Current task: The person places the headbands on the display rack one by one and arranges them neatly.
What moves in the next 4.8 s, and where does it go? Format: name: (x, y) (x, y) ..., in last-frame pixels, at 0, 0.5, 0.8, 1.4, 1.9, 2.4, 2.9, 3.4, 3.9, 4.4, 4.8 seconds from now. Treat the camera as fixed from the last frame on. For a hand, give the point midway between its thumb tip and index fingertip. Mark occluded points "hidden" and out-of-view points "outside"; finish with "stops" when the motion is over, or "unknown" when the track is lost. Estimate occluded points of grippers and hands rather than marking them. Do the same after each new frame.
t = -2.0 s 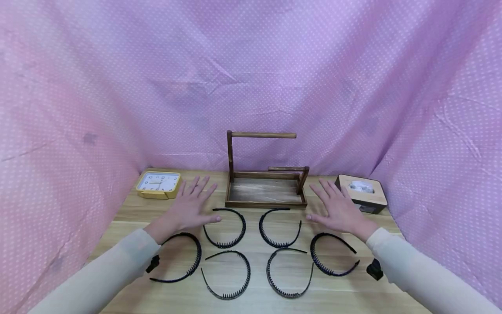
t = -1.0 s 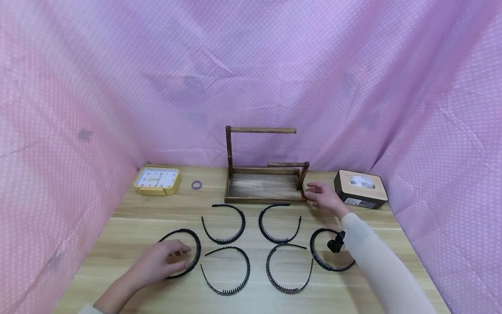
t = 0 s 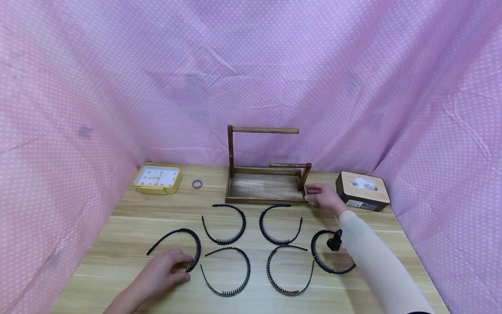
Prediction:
black toothed headband: (198, 249) (200, 244) (199, 242) (204, 216) (240, 176) (270, 165) (289, 165) (300, 168) (303, 168) stops
left hand: (188, 272) (183, 272) (181, 271) (193, 245) (234, 202) (267, 182) (287, 181) (298, 183) (300, 185) (295, 185) (275, 187)

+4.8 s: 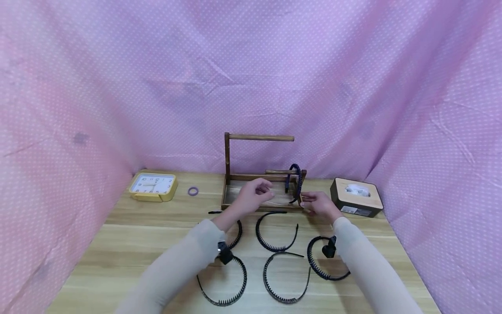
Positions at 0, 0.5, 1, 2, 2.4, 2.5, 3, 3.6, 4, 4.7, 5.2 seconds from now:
black toothed headband: (239, 232) (239, 232) (239, 232) (241, 233) (239, 233) (240, 232) (243, 223) (250, 185) (265, 172) (289, 174) (291, 174)
left hand: (272, 192) (231, 220) (222, 246) (218, 254) (217, 256) (217, 254) (220, 244) (237, 210) (260, 190) (287, 187) (290, 188)

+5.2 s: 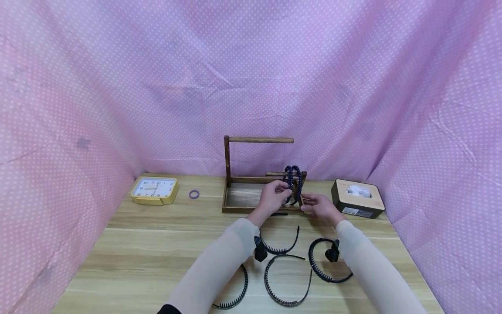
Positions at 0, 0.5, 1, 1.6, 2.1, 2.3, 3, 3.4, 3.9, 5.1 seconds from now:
gray-brown toothed headband: (246, 285) (246, 285) (246, 285) (246, 285) (246, 285) (246, 285) (246, 284) (247, 280) (242, 254) (258, 170)
left hand: (290, 190) (288, 189) (269, 196) (238, 259) (227, 299) (227, 309) outside (228, 310) (226, 288) (255, 185)

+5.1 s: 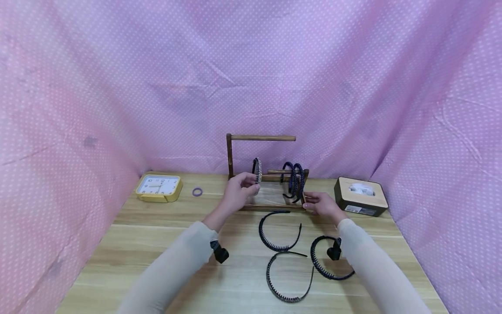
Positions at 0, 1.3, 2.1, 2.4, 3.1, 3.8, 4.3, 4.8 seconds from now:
gray-brown toothed headband: (260, 168) (284, 173) stops
left hand: (256, 183) (282, 183) (280, 183) (265, 181) (221, 197) (224, 200) stops
right hand: (303, 200) (303, 200) (303, 200) (303, 200) (303, 201) (303, 200) (318, 215) (327, 261)

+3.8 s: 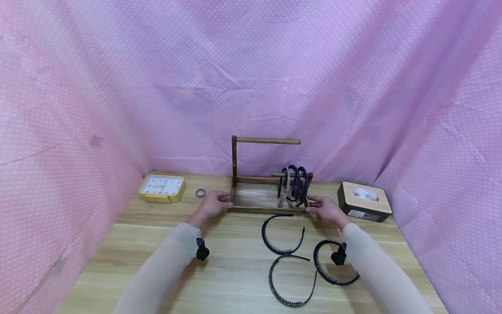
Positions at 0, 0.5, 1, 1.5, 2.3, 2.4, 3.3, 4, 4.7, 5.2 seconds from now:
black toothed headband: (316, 260) (316, 260) (316, 260) (316, 259) (317, 257) (317, 257) (329, 219) (328, 149) (300, 137) (278, 136)
right hand: (307, 204) (322, 219) (331, 265) (327, 277) (325, 280) (324, 280) (339, 240) (329, 163) (299, 147) (276, 146)

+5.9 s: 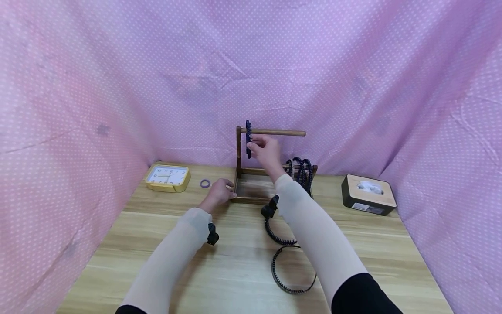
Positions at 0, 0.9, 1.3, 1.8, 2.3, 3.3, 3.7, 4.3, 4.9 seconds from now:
right hand: (247, 140) (243, 144) (252, 143) (276, 183) (293, 250) (295, 295) (295, 297) (291, 297) (293, 293)

